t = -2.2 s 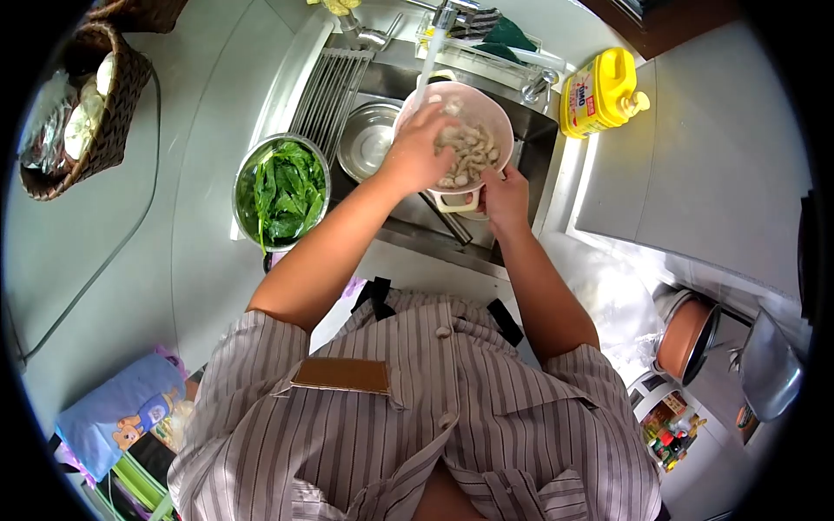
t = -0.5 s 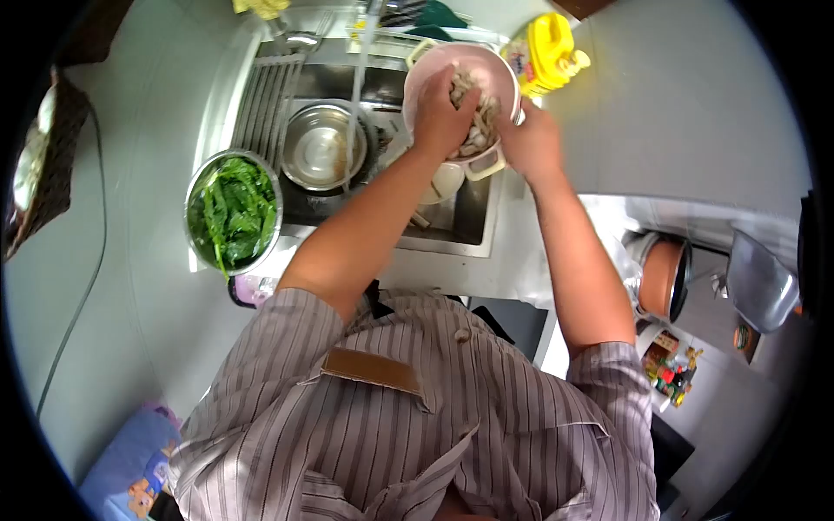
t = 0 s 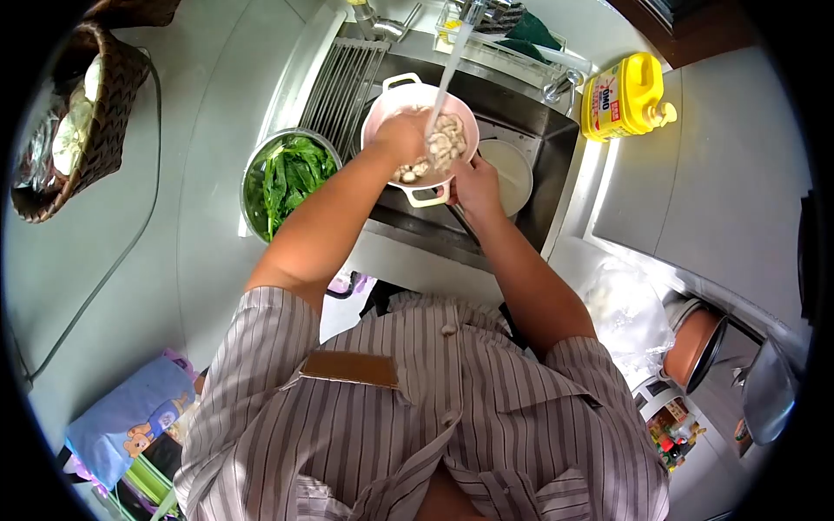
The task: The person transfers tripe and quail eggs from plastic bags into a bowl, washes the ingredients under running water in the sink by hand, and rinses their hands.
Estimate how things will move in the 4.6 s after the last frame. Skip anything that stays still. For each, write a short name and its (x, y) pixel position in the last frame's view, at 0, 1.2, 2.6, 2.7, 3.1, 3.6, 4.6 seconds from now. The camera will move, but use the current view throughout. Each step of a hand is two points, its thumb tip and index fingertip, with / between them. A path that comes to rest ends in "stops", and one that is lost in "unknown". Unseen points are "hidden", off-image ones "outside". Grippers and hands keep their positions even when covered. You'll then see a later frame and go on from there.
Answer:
pink two-handled bowl: (420, 137) (429, 132) (562, 161) (566, 158) (577, 155) (552, 171) (621, 399)
left hand: (431, 150)/(432, 112) (478, 140)/(463, 109) (580, 163)/(552, 112) (585, 158)/(556, 110) (590, 146)/(566, 103) (569, 180)/(560, 125) (619, 430)/(642, 424)
right hand: (453, 162)/(448, 160) (463, 165)/(461, 149) (593, 192)/(612, 170) (596, 188)/(614, 171) (604, 187)/(627, 171) (579, 213)/(601, 198) (613, 428)/(614, 419)

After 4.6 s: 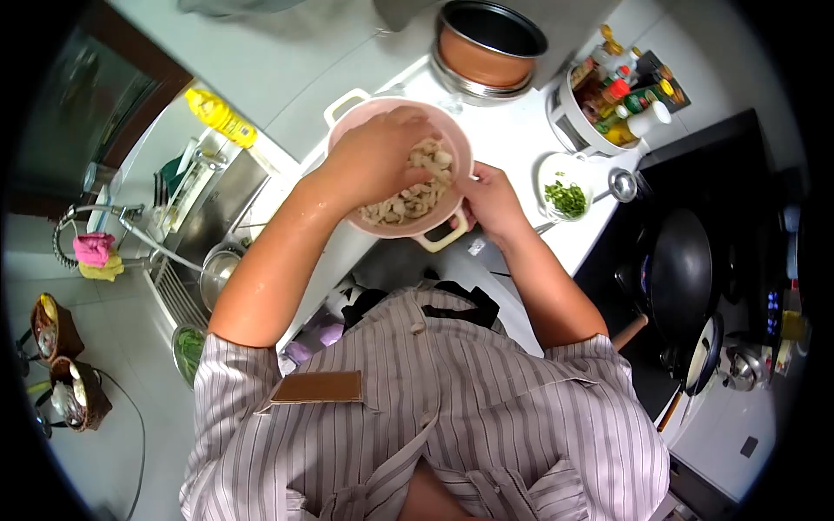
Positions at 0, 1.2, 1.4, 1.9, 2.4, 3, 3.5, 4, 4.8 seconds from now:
pink two-handled bowl: (400, 168) (491, 157) (489, 150) (477, 142) stops
clear plastic quail egg bag: (170, 214) (170, 214) (170, 214) (403, 148) (381, 148) (380, 132) (398, 139) (402, 163) (384, 172)
left hand: (422, 175)/(433, 136) (389, 154)/(383, 141) (380, 168)/(375, 153) (389, 162)/(383, 163) (377, 136)/(369, 133) (371, 115)/(371, 111) (391, 122)/(371, 128) (382, 156)/(378, 148) (378, 185)/(381, 162)
right hand: (453, 179)/(441, 177) (517, 178)/(511, 181) (515, 171)/(511, 174) (431, 134)/(430, 123) (395, 140)/(396, 123) (403, 86)/(397, 97) (421, 91)/(417, 91) (425, 175)/(419, 170) (408, 183)/(393, 163)

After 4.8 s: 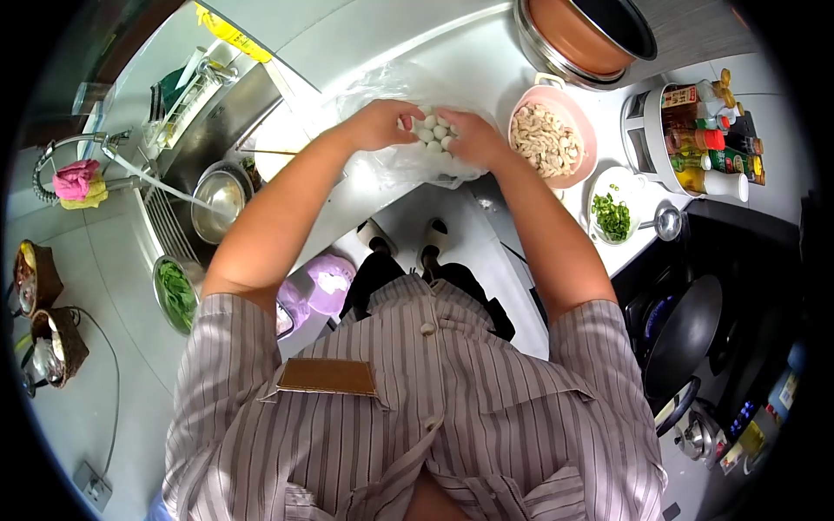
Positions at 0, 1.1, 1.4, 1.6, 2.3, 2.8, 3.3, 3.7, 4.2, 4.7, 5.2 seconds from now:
clear plastic quail egg bag: (424, 133) (446, 154) (442, 151) (431, 144) (435, 136) (414, 115) (416, 126) (413, 115) (407, 125) (426, 125) (426, 103)
left hand: (411, 143)/(422, 115) (437, 154)/(440, 134) (426, 134)/(425, 129) (404, 127)/(399, 113) (396, 163)/(395, 150) (386, 165)/(384, 138) (400, 150)/(392, 144) (392, 142)/(391, 129) (393, 158)/(397, 109) (363, 127)/(341, 96) (358, 30)/(368, 50)
right hand: (448, 147)/(437, 118) (459, 141)/(454, 125) (466, 143)/(464, 125) (460, 149)/(454, 124) (495, 169)/(501, 164) (488, 121)/(491, 124) (467, 145)/(474, 132) (456, 140)/(452, 134) (442, 145)/(430, 136) (506, 108)/(513, 110) outside/(500, 11)

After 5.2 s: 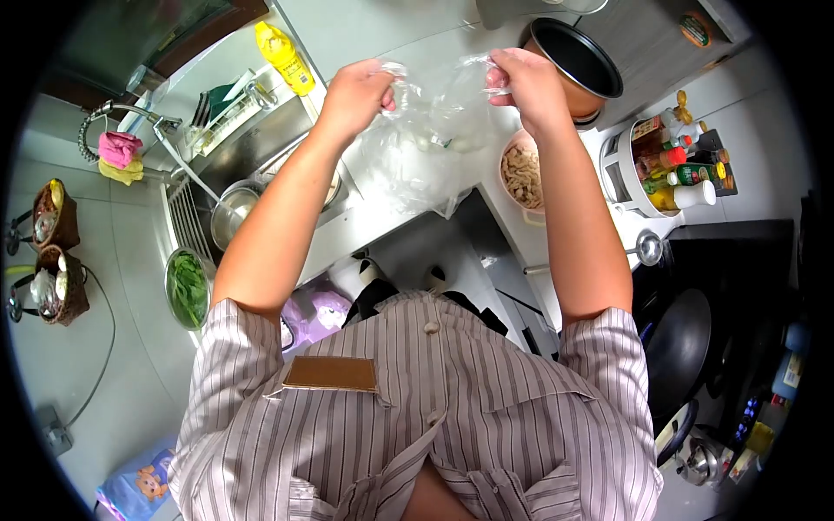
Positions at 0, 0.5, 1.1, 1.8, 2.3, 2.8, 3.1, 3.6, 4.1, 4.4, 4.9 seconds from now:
clear plastic quail egg bag: (437, 117) (504, 113) (597, 125) (614, 149) (581, 195) (581, 183) (589, 179) (591, 161) (568, 128) (555, 133) (530, 144)
left hand: (395, 70)/(400, 85) (530, 63)/(512, 62) (628, 60)/(608, 71) (594, 66)/(580, 77) (540, 155)/(530, 166) (535, 152)/(523, 169) (530, 150)/(515, 158) (596, 157)/(584, 153) (571, 102)/(569, 99) (551, 107)/(546, 108) (523, 119)/(544, 137)
right hand: (493, 52)/(486, 63) (541, 55)/(518, 48) (558, 180)/(557, 167) (654, 185)/(645, 195) (637, 192)/(628, 198) (642, 172)/(638, 178) (652, 173)/(650, 180) (592, 159)/(613, 142) (590, 163)/(588, 163) (583, 160)/(579, 160) (542, 165)/(539, 146)

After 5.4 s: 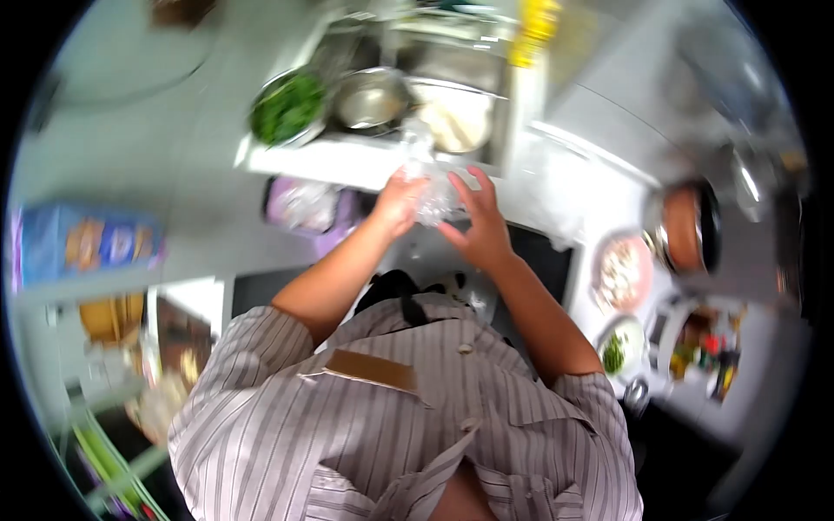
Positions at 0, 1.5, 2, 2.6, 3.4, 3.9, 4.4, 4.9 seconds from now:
pink two-handled bowl: (623, 271) (623, 271) (626, 278) (625, 272) (386, 76) (392, 57) (385, 59) (384, 62)
left hand: (428, 180)/(426, 163) (414, 197)/(415, 192) (612, 265)/(603, 256) (600, 260)/(606, 249) (390, 91)/(385, 63) (397, 72)/(392, 53) (394, 63)/(398, 58) (404, 70)/(403, 57)
right hand: (447, 224)/(449, 181) (542, 243)/(554, 229) (617, 321)/(616, 325) (603, 295)/(600, 291) (400, 104)/(397, 106) (402, 79)/(402, 80) stops

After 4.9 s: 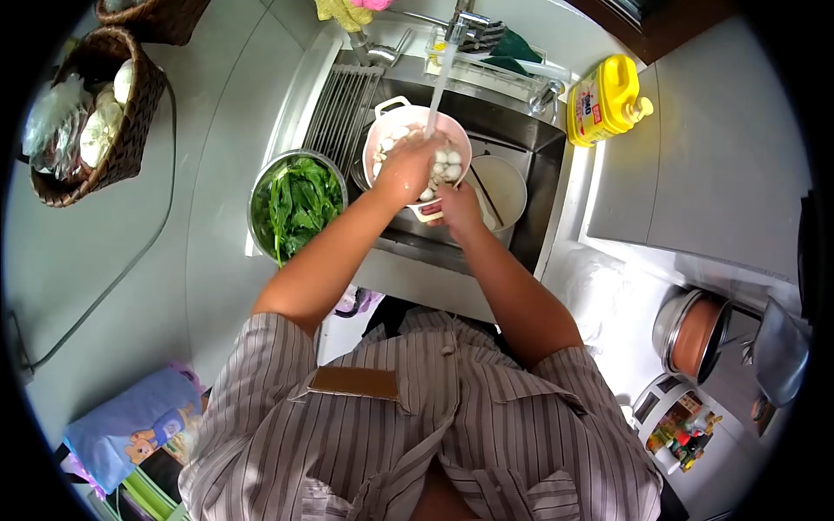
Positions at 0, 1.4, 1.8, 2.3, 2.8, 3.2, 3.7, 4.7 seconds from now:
pink two-handled bowl: (417, 155) (418, 152) (437, 159) (495, 169) (551, 171) (529, 158) (409, 147) (417, 141)
left hand: (442, 166)/(440, 141) (449, 148)/(439, 121) (448, 168)/(457, 152) (518, 179)/(491, 128) (571, 175)/(542, 127) (552, 167)/(525, 116) (416, 147)/(424, 124) (456, 153)/(421, 112)
right hand: (439, 187)/(436, 179) (443, 183)/(441, 175) (459, 194)/(459, 182) (520, 202)/(521, 186) (579, 194)/(588, 191) (560, 188)/(566, 179) (441, 175)/(439, 169) (445, 174)/(444, 162)

